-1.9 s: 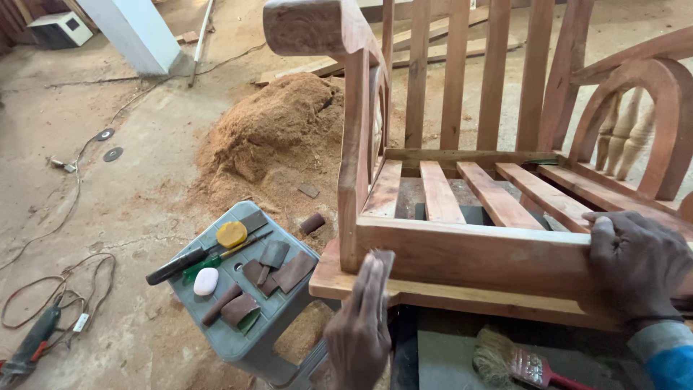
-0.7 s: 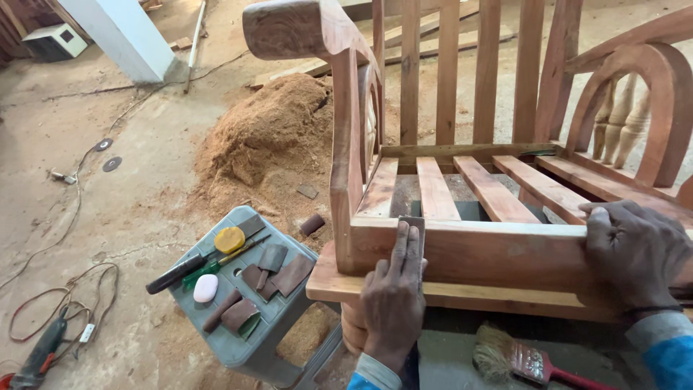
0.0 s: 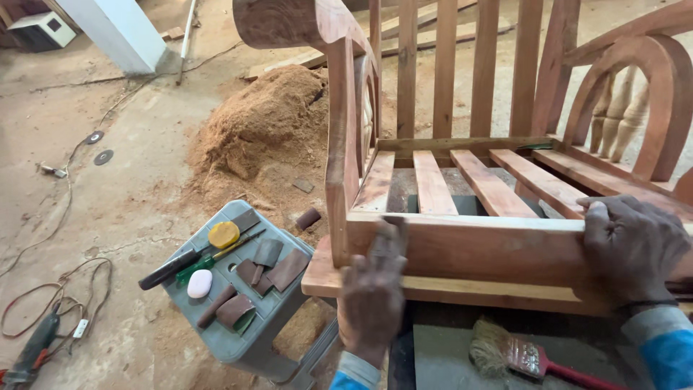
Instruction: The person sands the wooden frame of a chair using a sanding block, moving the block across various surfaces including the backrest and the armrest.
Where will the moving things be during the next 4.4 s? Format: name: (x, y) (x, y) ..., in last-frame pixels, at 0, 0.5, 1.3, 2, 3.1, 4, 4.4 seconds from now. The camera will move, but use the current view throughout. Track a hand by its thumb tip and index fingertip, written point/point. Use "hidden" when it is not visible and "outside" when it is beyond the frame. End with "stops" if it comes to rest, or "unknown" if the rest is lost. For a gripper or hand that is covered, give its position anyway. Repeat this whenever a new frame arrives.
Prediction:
folded brown sandpaper piece: (395, 230) (455, 254) (431, 273) (550, 233) hidden (547, 235) (369, 214)
left hand: (399, 263)/(389, 231) (439, 279)/(438, 244) (430, 289)/(425, 257) (342, 245)/(299, 217) (343, 243)/(308, 218) (345, 243)/(308, 217) (341, 246)/(311, 224)
right hand: (602, 211)/(592, 218) (595, 204)/(586, 208) (429, 293)/(423, 235) (541, 247)/(539, 205) (409, 244)/(394, 210) (536, 257)/(543, 213) (381, 251)/(369, 215)

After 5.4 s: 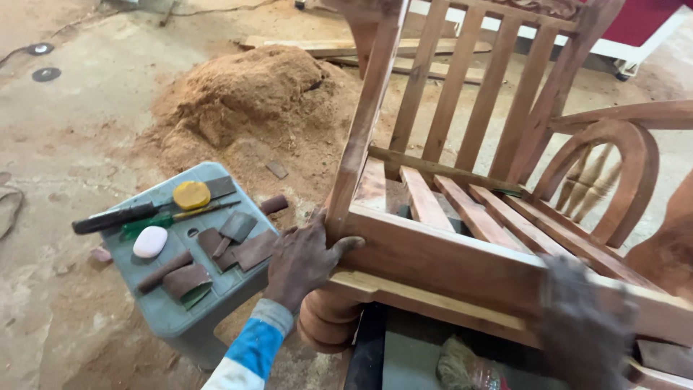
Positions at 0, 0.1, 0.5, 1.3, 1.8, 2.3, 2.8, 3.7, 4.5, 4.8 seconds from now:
folded brown sandpaper piece: (378, 215) (376, 215) (369, 214) hidden hidden hidden hidden (410, 219) hidden hidden
left hand: (362, 240)/(321, 212) (361, 242)/(322, 214) (354, 242)/(319, 215) (350, 241)/(322, 223) (360, 241)/(317, 208) (361, 238)/(317, 206) (351, 240)/(323, 214) (355, 241)/(327, 227) stops
right hand: (526, 294)/(532, 256) (552, 298)/(567, 259) (365, 249)/(369, 210) (368, 247)/(370, 209) (482, 267)/(493, 244) (503, 284)/(511, 244) (356, 241)/(360, 205) (399, 256)/(405, 222) (479, 288)/(486, 248) (602, 316)/(626, 279)

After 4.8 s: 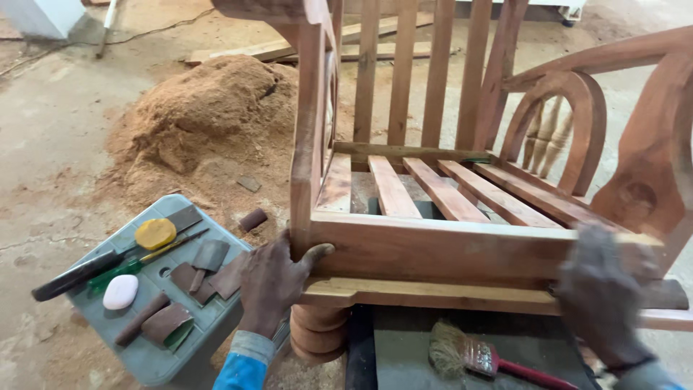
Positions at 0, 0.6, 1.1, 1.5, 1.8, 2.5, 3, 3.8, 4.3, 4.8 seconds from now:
folded brown sandpaper piece: hidden hidden (327, 218) hidden hidden hidden hidden (556, 289) (606, 278) (554, 238)
red-handled paintbrush: (480, 356) (480, 356) (480, 356) (480, 356) (480, 356) (480, 356) (480, 356) (407, 328) (475, 287) (455, 286)
left hand: (331, 247)/(295, 238) (327, 245)/(291, 232) (314, 243)/(292, 229) (319, 242)/(286, 228) (319, 242)/(289, 231) (323, 245)/(288, 229) (321, 243)/(290, 230) (435, 337)/(435, 327) (501, 293)/(500, 287) (386, 244)/(349, 205)
right hand: (568, 261)/(583, 222) (483, 258)/(478, 219) (325, 263)/(327, 223) (499, 259)/(501, 218) (390, 253)/(395, 214) (464, 262)/(467, 222) (438, 281)/(418, 238) (574, 307)/(543, 276) (630, 298)/(591, 263) (559, 269)/(554, 225)

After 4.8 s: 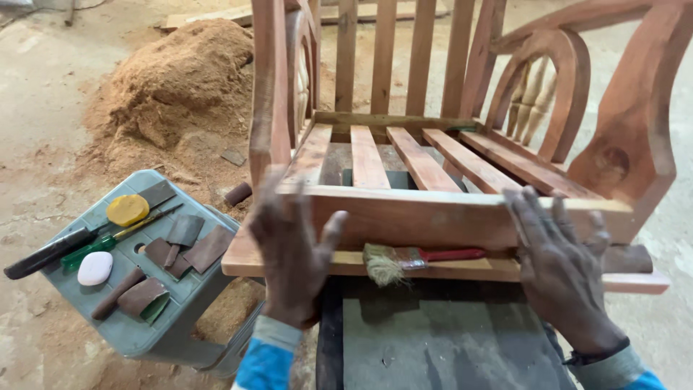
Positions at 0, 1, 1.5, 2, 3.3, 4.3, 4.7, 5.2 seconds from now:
folded brown sandpaper piece: (518, 208) (486, 192) (356, 194) (306, 189) (467, 186) (281, 182) (447, 194) (318, 191)
left hand: (345, 216)/(302, 175) (304, 213)/(225, 181) (306, 219)/(231, 184) (288, 216)/(237, 183) (314, 213)/(238, 184) (289, 219)/(226, 180) (297, 212)/(223, 184) (299, 219)/(228, 185)
right hand: (521, 239)/(517, 194) (488, 227)/(473, 173) (365, 227)/(350, 187) (312, 234)/(305, 190) (464, 215)/(457, 176) (296, 226)/(285, 185) (451, 234)/(440, 180) (337, 235)/(316, 185)

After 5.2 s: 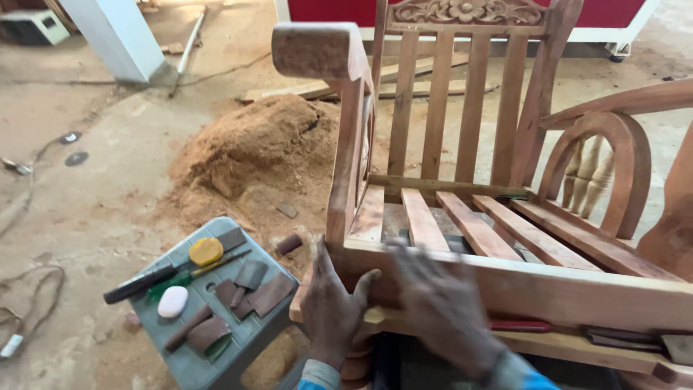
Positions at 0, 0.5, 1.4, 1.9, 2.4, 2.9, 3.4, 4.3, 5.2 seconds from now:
folded brown sandpaper piece: (398, 249) (399, 247) (389, 244) (545, 268) (514, 262) (487, 257) (455, 254) (470, 251) (426, 244)
right hand: (414, 293)/(398, 244) (396, 294)/(398, 254) (392, 285)/(389, 245) (540, 310)/(532, 269) (431, 313)/(421, 271) (508, 257)/(497, 237) (456, 246)/(455, 245) (461, 262)/(464, 249) (417, 259)/(419, 244)

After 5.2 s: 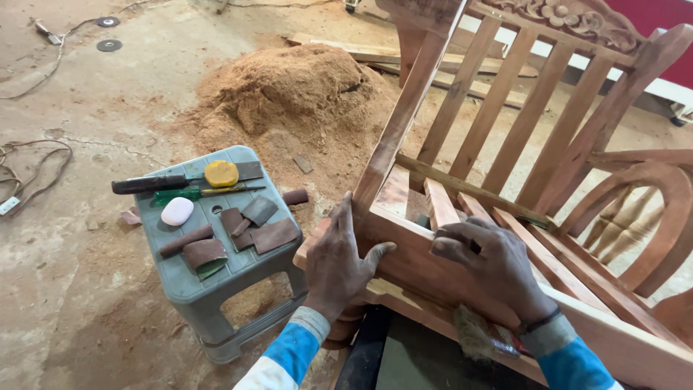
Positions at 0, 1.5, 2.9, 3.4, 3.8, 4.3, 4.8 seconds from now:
folded brown sandpaper piece: (453, 237) (404, 218) (418, 227) (430, 230) (414, 223) (430, 228) (434, 227)
right hand: (439, 249)/(444, 235) (394, 227)/(402, 225) (409, 236)/(418, 237) (419, 236)/(425, 235) (405, 230)/(410, 229) (418, 234)/(423, 232) (420, 228)/(421, 227)

